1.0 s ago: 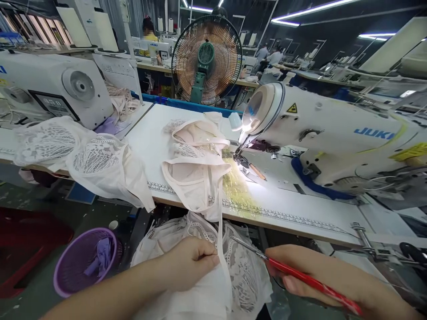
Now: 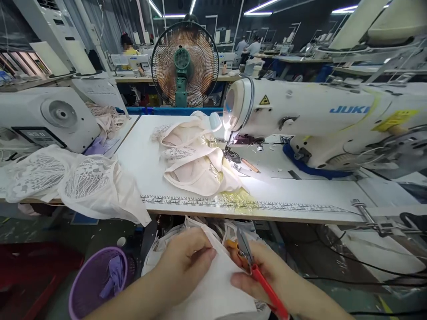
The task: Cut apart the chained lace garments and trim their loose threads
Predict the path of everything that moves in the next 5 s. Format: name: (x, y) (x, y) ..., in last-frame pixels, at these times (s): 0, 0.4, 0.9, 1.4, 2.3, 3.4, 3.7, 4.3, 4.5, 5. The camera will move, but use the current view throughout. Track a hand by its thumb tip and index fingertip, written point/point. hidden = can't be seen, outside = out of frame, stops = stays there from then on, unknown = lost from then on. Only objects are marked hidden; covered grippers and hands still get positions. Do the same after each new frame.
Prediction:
scissors with red and orange handles: (254, 268) (275, 275) (280, 277) (283, 273) (281, 276) (285, 298) (285, 307) (283, 300) (281, 299) (282, 296)
pale pink lace bra: (213, 284) (222, 284) (228, 289) (232, 288) (228, 289) (239, 300) (238, 302) (239, 300) stops
left hand: (211, 250)/(216, 263) (208, 246)/(206, 239) (222, 251)/(216, 238) (220, 254)/(225, 254) (211, 247)/(217, 234) (259, 265)/(239, 273) (246, 267)/(237, 274) (245, 267)/(239, 273) stops
right hand: (234, 275)/(248, 272) (249, 265)/(254, 272) (254, 266)/(252, 267) (256, 267)/(264, 282) (254, 270)/(262, 278) outside/(285, 315) outside outside (274, 316)/outside outside/(298, 318)

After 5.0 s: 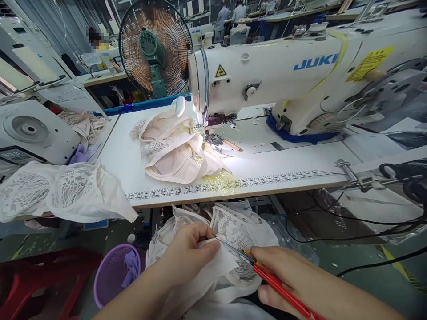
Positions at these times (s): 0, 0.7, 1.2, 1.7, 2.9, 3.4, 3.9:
scissors with red and orange handles: (257, 265) (257, 253) (249, 260) (248, 254) (315, 235) (281, 213) (266, 203)
pale pink lace bra: (215, 274) (211, 271) (202, 275) (198, 279) (186, 263) (239, 259) (205, 241)
left hand: (218, 244)/(212, 250) (216, 240)/(210, 246) (211, 238)/(207, 240) (206, 237)/(201, 239) (95, 260)/(104, 247) outside/(218, 292) (155, 165)/(162, 160)
right hand: (253, 288)/(271, 282) (245, 263)/(267, 266) (226, 258)/(235, 256) (225, 257)/(232, 250) (244, 240)/(263, 243) unknown

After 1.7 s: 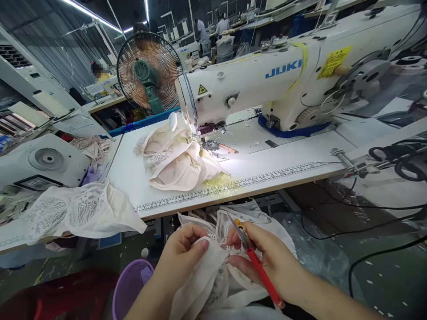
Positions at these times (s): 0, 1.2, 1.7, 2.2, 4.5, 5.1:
scissors with red and orange handles: (250, 251) (289, 220) (271, 207) (262, 200) (269, 233) (223, 217)
pale pink lace bra: (207, 280) (193, 265) (246, 258) (211, 243) hidden hidden
pale pink lace bra: (176, 157) (176, 157) (176, 157) (171, 161) (214, 273) (199, 273)
left hand: (209, 239)/(206, 241) (112, 271)/(119, 258) outside/(228, 292) (159, 176)/(164, 171) (214, 242)/(215, 258) (202, 240)/(199, 259)
right hand: (230, 256)/(235, 249) (234, 233)/(248, 232) unknown

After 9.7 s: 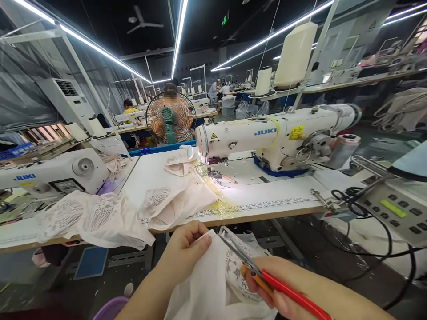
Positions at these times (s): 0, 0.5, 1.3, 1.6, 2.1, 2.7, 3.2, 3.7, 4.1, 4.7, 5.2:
scissors with red and orange handles: (262, 274) (256, 243) (250, 209) (224, 204) (238, 213) (217, 221) (219, 224) (217, 228) (220, 229) (229, 218) (231, 222)
pale pink lace bra: (213, 286) (215, 251) (217, 241) (213, 243) (209, 250) (208, 261) (209, 265) (210, 268) (208, 265) (208, 256) (206, 258)
left hand: (216, 235)/(207, 244) (214, 220)/(206, 228) (210, 215)/(204, 224) (209, 216)/(206, 223) (192, 228)/(191, 228) (202, 235)/(202, 234) (211, 234)/(205, 242) (203, 239)/(204, 231) (199, 233)/(192, 235) (196, 233)/(190, 237) (189, 238)/(187, 240)

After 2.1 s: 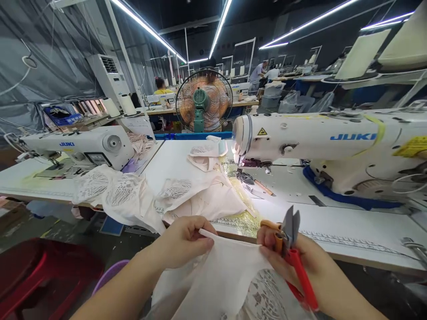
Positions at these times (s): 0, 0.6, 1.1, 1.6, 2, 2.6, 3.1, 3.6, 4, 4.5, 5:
scissors with red and orange handles: (290, 253) (257, 255) (256, 259) (248, 264) (248, 267) (259, 257) (262, 267) (260, 268) (259, 266) (250, 257) (251, 241)
pale pink lace bra: (234, 284) (233, 304) (232, 309) (232, 309) (228, 302) (231, 290) (228, 294) (227, 296) (225, 287) (219, 276) (218, 272)
left hand: (215, 246)/(213, 244) (228, 263)/(226, 259) (242, 269)/(229, 271) (226, 264)/(228, 253) (222, 254)/(212, 253) (218, 253)/(209, 255) (208, 257)/(205, 258) (217, 262)/(203, 261) (210, 255)/(207, 256) (232, 243)/(219, 252) (227, 233)/(215, 241)
right hand: (260, 243)/(269, 252) (236, 257)/(257, 263) (236, 259)/(247, 263) (239, 263)/(249, 268) (242, 263)/(241, 262) (241, 259)/(240, 252) (243, 261)/(250, 266) (244, 259)/(252, 266) (246, 259)/(251, 259) (237, 252)/(240, 248) (236, 247)/(241, 245)

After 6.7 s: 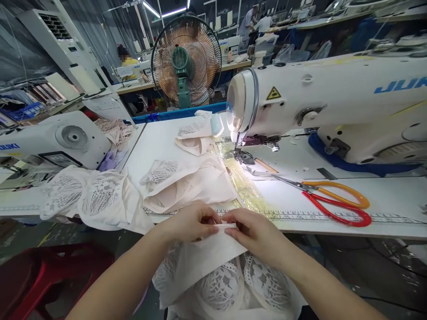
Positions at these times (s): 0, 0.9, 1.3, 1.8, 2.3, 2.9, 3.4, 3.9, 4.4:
pale pink lace bra: (210, 265) (226, 272) (220, 262) (216, 252) (219, 250) (230, 245) stops
left hand: (219, 229)/(221, 231) (217, 253)/(209, 267) (211, 233)/(208, 254) (208, 222)/(204, 223) (196, 235)/(208, 220) (199, 233)/(207, 218) (205, 231)/(209, 220) (209, 228)/(209, 219) (209, 228)/(210, 217)
right hand: (226, 227)/(219, 223) (244, 239)/(247, 247) (238, 232)/(248, 241) (232, 215)/(235, 223) (229, 213)/(235, 220) (252, 224)/(250, 226) (236, 242)/(229, 225) (240, 237)/(234, 223) (240, 236)/(236, 221)

